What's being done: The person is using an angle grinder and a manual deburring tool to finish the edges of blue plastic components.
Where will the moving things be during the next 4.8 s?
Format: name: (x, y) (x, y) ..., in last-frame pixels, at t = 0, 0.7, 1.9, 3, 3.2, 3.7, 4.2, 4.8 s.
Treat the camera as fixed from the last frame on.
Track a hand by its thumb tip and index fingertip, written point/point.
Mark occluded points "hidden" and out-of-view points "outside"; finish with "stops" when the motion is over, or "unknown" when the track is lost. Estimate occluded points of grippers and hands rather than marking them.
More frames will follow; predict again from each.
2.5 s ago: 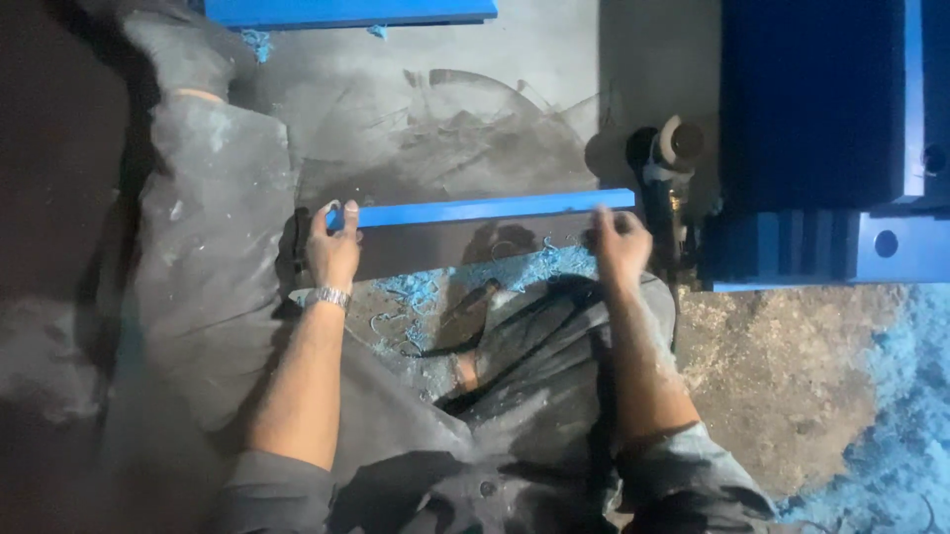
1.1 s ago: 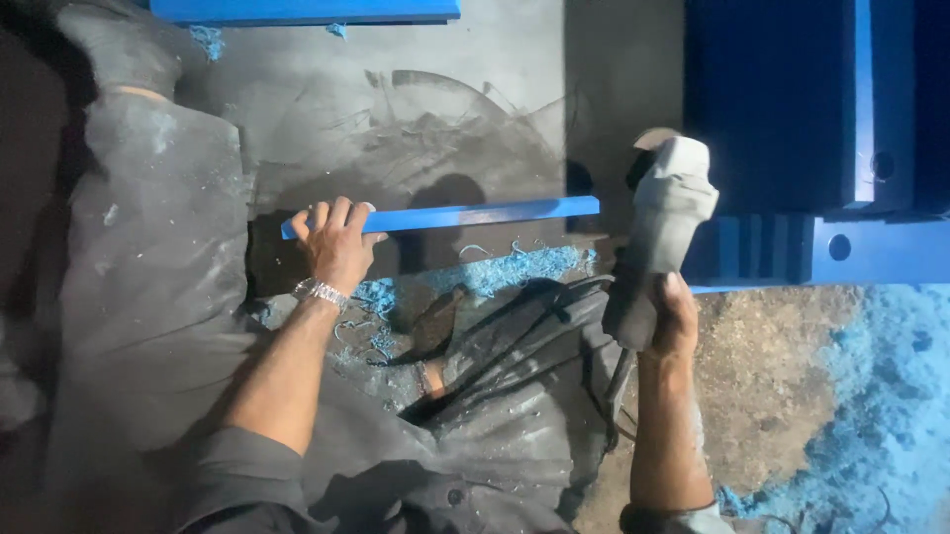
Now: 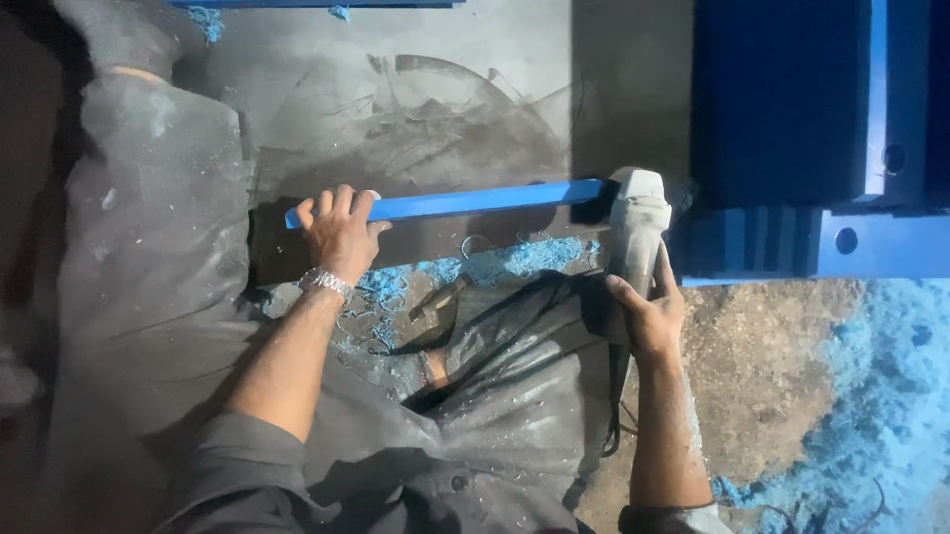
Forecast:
blue plastic bar with two holes: (447, 203) (444, 206) (445, 204) (493, 197) (498, 197) (492, 197) (507, 190) (502, 187)
gray angle grinder: (635, 249) (512, 257) (592, 255) (582, 257) (502, 260) (583, 255) (436, 256) (450, 252)
left hand: (387, 227)/(374, 201) (385, 224)/(375, 198) (388, 223)/(374, 199) (370, 223)/(364, 199) (367, 224)/(364, 200) (373, 223)/(354, 200) (353, 221)/(360, 192) (365, 211)/(359, 190)
right hand: (612, 281)/(649, 236) (502, 303)/(534, 236) (572, 285)/(619, 241) (559, 291)/(602, 236) (487, 306)/(535, 242) (560, 288)/(596, 240) (436, 306)/(472, 235) (453, 301)/(484, 234)

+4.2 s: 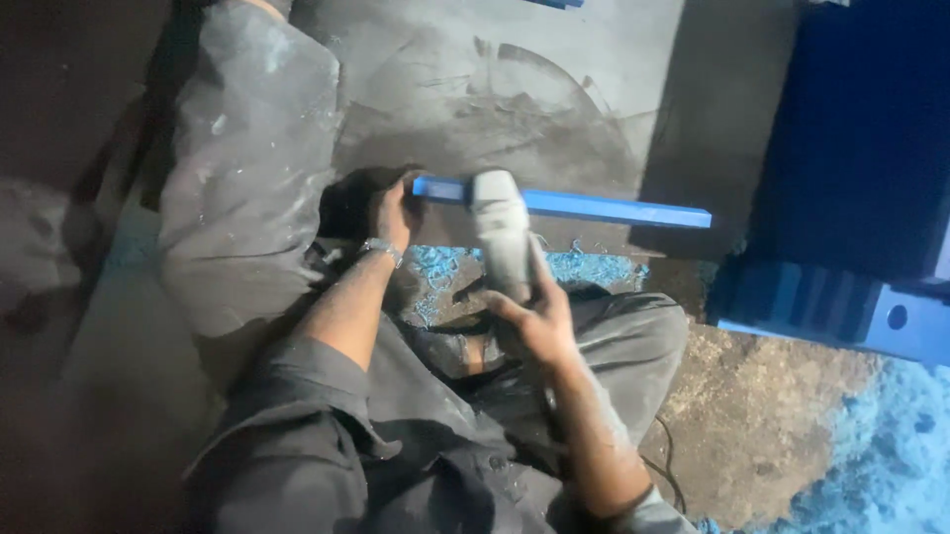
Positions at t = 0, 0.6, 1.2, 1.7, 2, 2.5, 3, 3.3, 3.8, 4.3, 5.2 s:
blue plastic bar with two holes: (563, 203) (559, 199) (574, 201) (564, 215) (561, 207) (556, 203) (545, 205) (557, 208) (553, 212) (550, 210) (510, 142)
gray angle grinder: (505, 249) (523, 249) (503, 249) (463, 258) (472, 257) (590, 269) (587, 273) (694, 295) (603, 285) (734, 294) (712, 378)
left hand: (408, 202)/(421, 175) (421, 196)/(420, 174) (429, 190)/(430, 180) (432, 205)/(430, 189) (425, 204)/(425, 183) (435, 205)/(430, 184) (414, 205)/(402, 209) (445, 212)/(428, 180) (474, 212)/(491, 195) (488, 224)/(483, 199) (404, 187)/(407, 144)
right hand: (489, 298)/(534, 238) (506, 297)/(545, 239) (486, 301)/(521, 239) (451, 298)/(481, 238) (458, 293)/(487, 235) (571, 292)/(604, 255) (573, 300)/(606, 258) (681, 311)/(716, 283) (592, 320)/(629, 274) (727, 298)/(743, 273) (692, 413)/(681, 380)

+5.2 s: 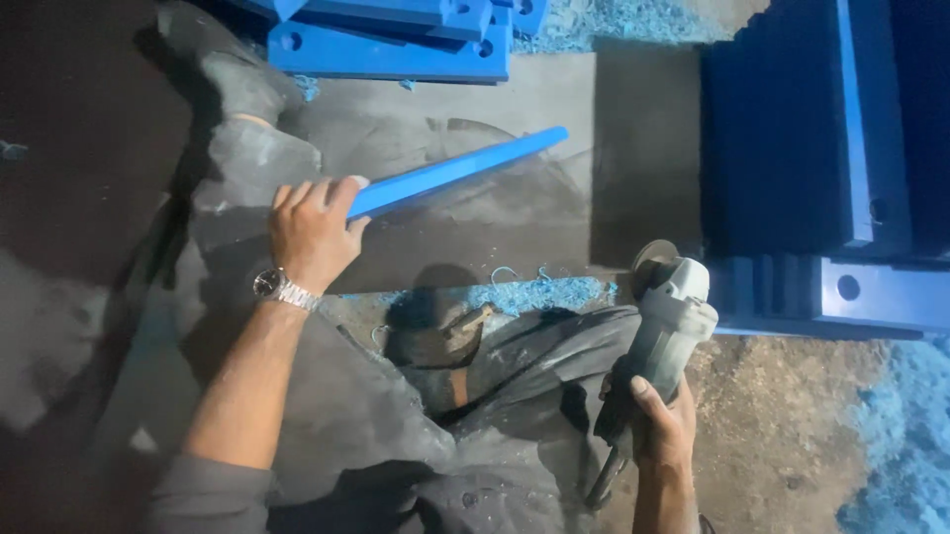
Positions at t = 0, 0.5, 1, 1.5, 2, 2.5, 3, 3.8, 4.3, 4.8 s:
blue plastic bar with two holes: (442, 174) (535, 209) (565, 213) (565, 203) (561, 204) (573, 181) (487, 215) (457, 246) (461, 238) (469, 236)
gray angle grinder: (658, 349) (666, 379) (703, 400) (598, 409) (679, 408) (730, 408) (689, 377) (630, 337) (627, 288) (640, 277)
left hand: (366, 220)/(359, 185) (540, 250)/(553, 218) (572, 266)/(579, 229) (578, 261)/(576, 244) (576, 286)/(578, 252) (571, 193)/(555, 165) (555, 231)/(571, 213) (480, 254)/(479, 237) (425, 257)/(416, 238) (432, 251)/(427, 234)
right hand: (641, 381)/(636, 358) (629, 427)/(643, 388) (654, 455)/(685, 402) (581, 502)/(628, 421) (642, 486)/(669, 416) (700, 465)/(706, 427) (668, 411)/(661, 394) (607, 364)/(623, 341) (601, 315)/(624, 286) (616, 298)/(641, 272)

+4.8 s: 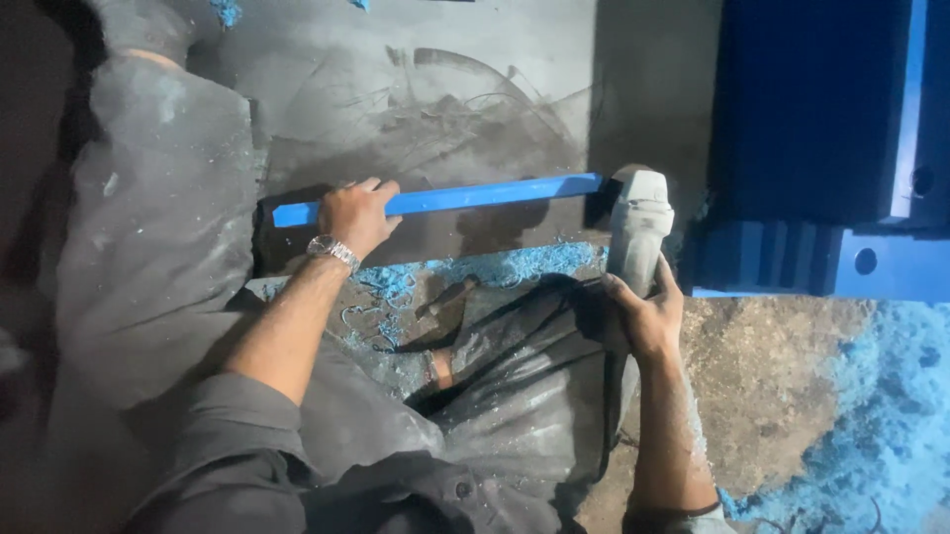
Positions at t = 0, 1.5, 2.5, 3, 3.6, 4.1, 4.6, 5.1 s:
blue plastic bar with two holes: (439, 200) (436, 198) (443, 207) (456, 205) (496, 203) (505, 196) (497, 194) (505, 191)
gray angle grinder: (634, 252) (660, 250) (581, 265) (665, 270) (589, 258) (501, 258) (530, 254) (568, 255)
left hand: (397, 220)/(390, 200) (396, 218)/(388, 199) (396, 226)/(393, 202) (415, 225)/(414, 200) (399, 226)/(391, 206) (384, 209)/(391, 204) (394, 219)/(389, 204) (387, 221)/(368, 196)
right hand: (608, 277)/(635, 244) (636, 267)/(650, 246) (558, 292)/(573, 260) (644, 295)/(662, 263) (564, 290)/(612, 241) (480, 303)/(522, 238) (505, 291)/(545, 243) (543, 286)/(587, 237)

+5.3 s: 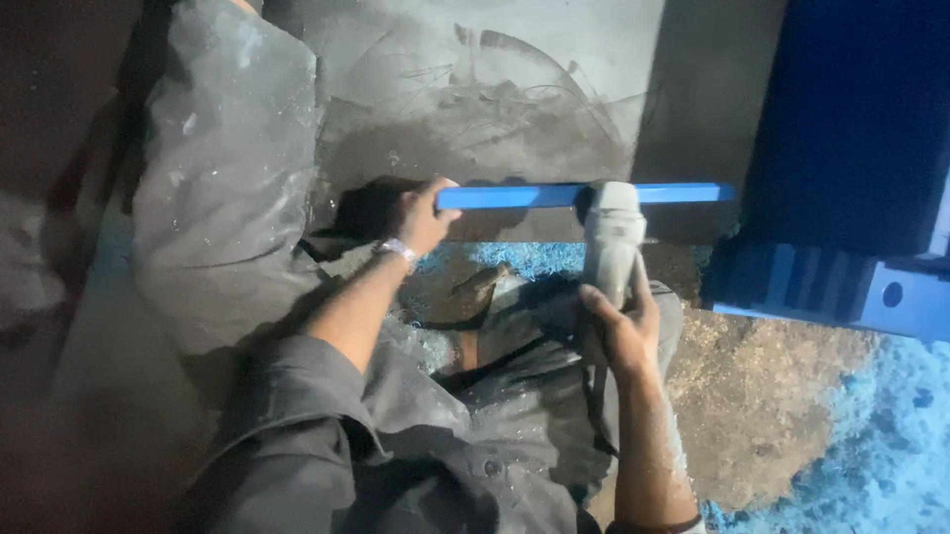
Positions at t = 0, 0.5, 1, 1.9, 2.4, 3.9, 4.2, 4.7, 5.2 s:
blue plastic bar with two holes: (579, 194) (595, 190) (600, 195) (599, 193) (592, 192) (597, 217) (584, 216) (580, 222) (577, 222)
gray angle grinder: (610, 264) (520, 252) (525, 263) (475, 269) (620, 254) (743, 418) (723, 401) (716, 394) (633, 391)
left hand: (460, 213)/(453, 190) (458, 210)/(459, 185) (467, 211)/(463, 193) (463, 218)/(467, 191) (451, 216)/(456, 191) (602, 247)/(623, 189) (568, 260)/(619, 219) (593, 271)/(618, 234) (596, 298)/(620, 235)
right hand: (586, 291)/(632, 250) (503, 298)/(545, 238) (505, 307)/(548, 252) (465, 324)/(498, 257) (607, 275)/(623, 241) (690, 492)/(740, 406) (672, 482)/(722, 393) (666, 478)/(723, 383) (603, 495)/(660, 389)

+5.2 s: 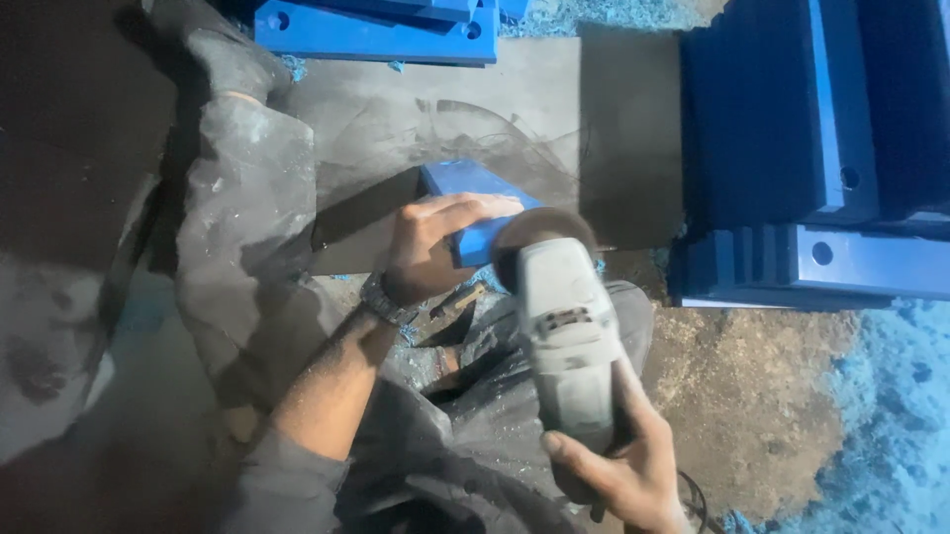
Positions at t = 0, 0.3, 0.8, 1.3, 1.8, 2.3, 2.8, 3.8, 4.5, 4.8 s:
blue plastic bar with two holes: (481, 205) (485, 205) (483, 206) (482, 201) (493, 217) (489, 213) (533, 201) (511, 283) (441, 243) (430, 245)
gray angle grinder: (568, 350) (620, 343) (630, 349) (624, 346) (584, 421) (667, 401) (751, 403) (744, 369) (719, 277) (673, 202)
left hand: (507, 261)/(513, 210) (506, 236)/(519, 208) (511, 245)/(520, 213) (509, 246)/(519, 207) (521, 282)/(532, 250) (522, 281)/(530, 246) (586, 273)/(613, 248) (512, 382)/(570, 355) (462, 285)/(483, 217) (460, 272)/(466, 214)
right hand: (551, 438)/(594, 349) (582, 419)/(630, 346) (591, 420)/(637, 342) (592, 427)/(631, 348) (585, 513)/(622, 419) (652, 473)/(690, 397) (730, 455)/(756, 401) (732, 415)/(727, 378) (687, 325)/(749, 266) (657, 248)/(700, 199)

